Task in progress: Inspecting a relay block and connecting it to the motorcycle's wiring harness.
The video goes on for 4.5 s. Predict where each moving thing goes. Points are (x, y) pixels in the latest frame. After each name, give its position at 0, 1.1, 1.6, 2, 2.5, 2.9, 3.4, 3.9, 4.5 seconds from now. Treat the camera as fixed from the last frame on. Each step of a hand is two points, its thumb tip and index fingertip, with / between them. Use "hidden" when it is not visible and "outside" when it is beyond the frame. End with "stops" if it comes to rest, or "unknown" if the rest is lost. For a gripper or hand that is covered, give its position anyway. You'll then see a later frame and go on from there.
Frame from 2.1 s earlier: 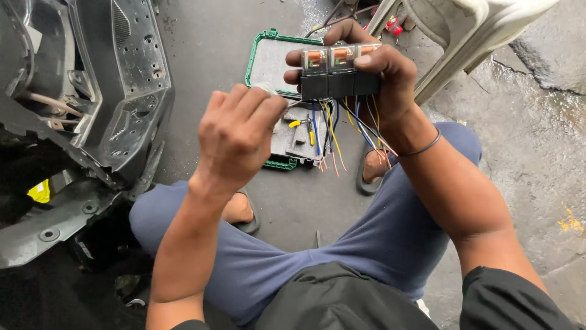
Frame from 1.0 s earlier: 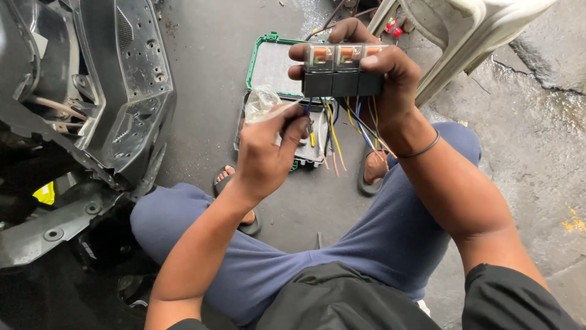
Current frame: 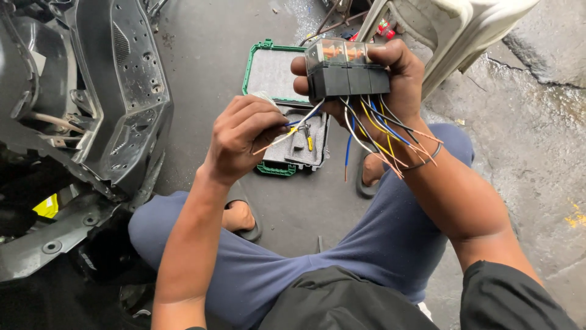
black three-relay block with clear covers and colored wires: (347, 71) (347, 76) (340, 78) (338, 81) (381, 50) (356, 43) (359, 40) (373, 41) (363, 42)
left hand: (287, 126)/(283, 122) (266, 122)/(261, 118) (239, 128)/(236, 128) (230, 127)/(227, 138) (177, 111)/(175, 123) (226, 109)/(211, 99) (241, 113)/(230, 99) (233, 120)/(223, 105) (229, 124)/(221, 106)
right hand: (369, 53)/(315, 52) (368, 66)/(337, 52) (362, 71)/(331, 50) (361, 74)/(333, 52) (406, 47)/(379, 16) (379, 19)/(344, 10) (383, 16)/(352, 5) (399, 18)/(372, 6) (389, 15)/outside

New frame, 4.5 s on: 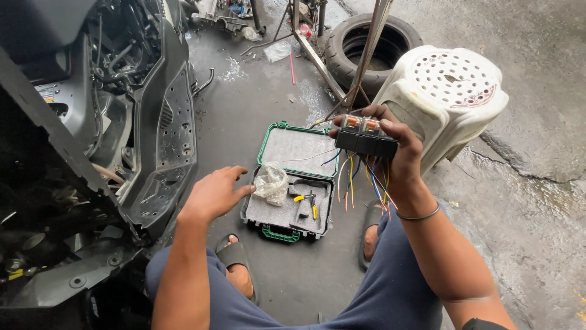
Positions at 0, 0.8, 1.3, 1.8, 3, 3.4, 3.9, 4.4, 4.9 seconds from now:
black three-relay block with clear covers and colored wires: (367, 137) (367, 137) (367, 137) (368, 137) (366, 137) (367, 137) (366, 138) (356, 143) (352, 144)
left hand: (251, 188)/(246, 173) (252, 189)/(247, 173) (253, 189)/(247, 173) (253, 189)/(247, 174) (254, 189)/(248, 174) (254, 189)/(248, 174) (254, 189)/(248, 173) (294, 179)/(288, 159) (278, 172)/(282, 168)
right hand: (385, 122)/(366, 109) (386, 122)/(366, 109) (386, 123)/(366, 110) (387, 122)/(367, 110) (386, 123)/(366, 110) (387, 123)/(367, 111) (387, 123)/(366, 111) (375, 129)/(355, 116) (371, 128)/(350, 116)

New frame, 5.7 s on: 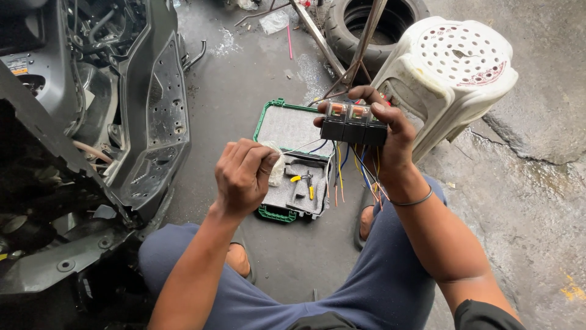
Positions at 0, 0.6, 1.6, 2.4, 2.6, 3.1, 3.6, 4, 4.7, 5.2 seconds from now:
left hand: (276, 153)/(272, 155) (296, 180)/(296, 175) (284, 159)/(292, 185) (297, 192)/(301, 181) (310, 185)/(313, 181) (307, 177)/(310, 175) (285, 178)/(284, 177) (297, 166)/(293, 164) (276, 164)/(291, 183) (288, 173)/(299, 164)
right hand: (376, 106)/(352, 91) (374, 108)/(355, 93) (372, 114)/(358, 97) (377, 110)/(366, 94) (378, 110)/(369, 95) (372, 118)/(367, 104) (384, 129)/(385, 111) (384, 128)/(382, 112) (387, 127)/(387, 111) (390, 123)/(388, 110)

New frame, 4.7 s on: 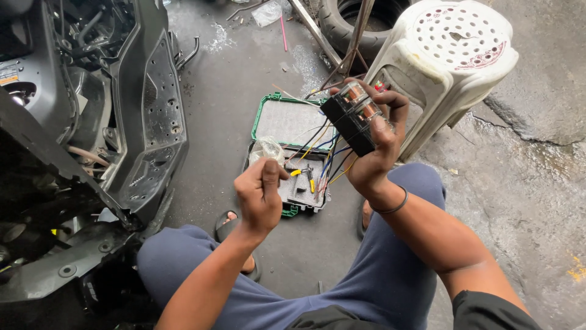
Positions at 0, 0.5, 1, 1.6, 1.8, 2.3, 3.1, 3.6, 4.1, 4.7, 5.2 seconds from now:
black three-relay block with clear covers and colored wires: (353, 118) (356, 117) (359, 118) (366, 110) (362, 110) (361, 118) (358, 117) (360, 124) (358, 111) (366, 104) (347, 114)
left hand: (268, 161)/(285, 178) (280, 169)/(291, 159) (284, 156)/(289, 163) (292, 177)/(295, 178) (323, 188)/(312, 176) (301, 162)/(302, 171) (319, 169)/(323, 163) (307, 162)/(312, 161) (305, 156)/(317, 174) (322, 165)/(331, 161) (315, 159)/(320, 161)
right hand: (378, 117)/(378, 100) (381, 113)/(379, 99) (384, 121)/(383, 103) (389, 109)/(388, 95) (383, 111)/(385, 97) (372, 126)/(385, 108) (382, 123)/(383, 103) (379, 134)/(380, 112) (387, 109)/(380, 99) (395, 101)/(382, 90) (377, 107)/(363, 95)

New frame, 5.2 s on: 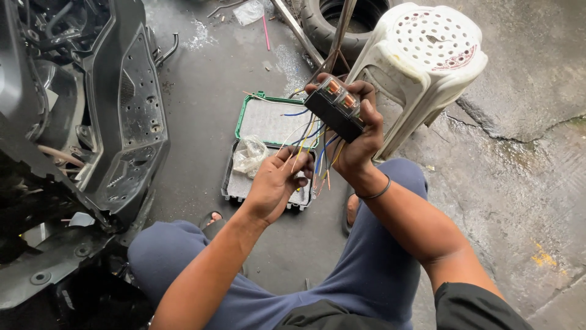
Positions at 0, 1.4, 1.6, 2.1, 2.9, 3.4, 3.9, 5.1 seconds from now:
black three-relay block with clear covers and colored wires: (337, 108) (348, 105) (350, 104) (359, 94) (338, 96) (321, 146) (303, 112) (289, 141)
left hand: (306, 154)/(310, 156) (310, 162)/(314, 160) (306, 159)/(307, 157) (320, 175)/(313, 164) (347, 166)/(325, 161) (368, 48)/(333, 44) (330, 80)/(301, 64) (278, 168)/(270, 117)
right hand: (366, 101)/(352, 90) (376, 102)/(366, 89) (379, 103)/(367, 89) (388, 90)/(373, 85) (351, 76)/(340, 74) (199, 158)/(187, 129) (306, 124)/(312, 79) (294, 154)/(287, 121)

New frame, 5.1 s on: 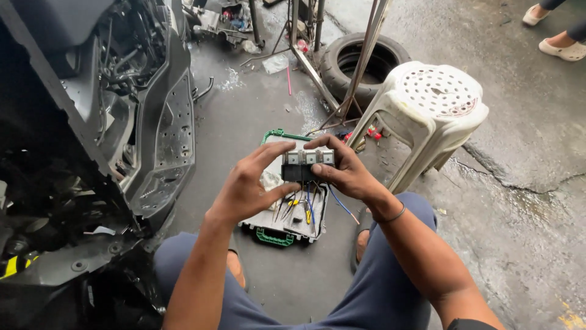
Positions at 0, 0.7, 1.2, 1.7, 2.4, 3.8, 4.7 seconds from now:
black three-relay block with clear covers and colored wires: (308, 166) (310, 178) (313, 187) (313, 184) (309, 182) stops
left hand: (297, 186)/(295, 141) (308, 197)/(307, 159) (310, 206)/(309, 168) (313, 203)/(313, 167) (306, 202)/(309, 165) (307, 200)/(307, 162) (310, 193)/(309, 162)
right hand: (312, 176)/(307, 149) (310, 196)/(308, 156) (312, 205)/(310, 167) (311, 204)/(314, 168) (308, 202)/(310, 164) (310, 197)/(311, 162) (309, 188)/(306, 159)

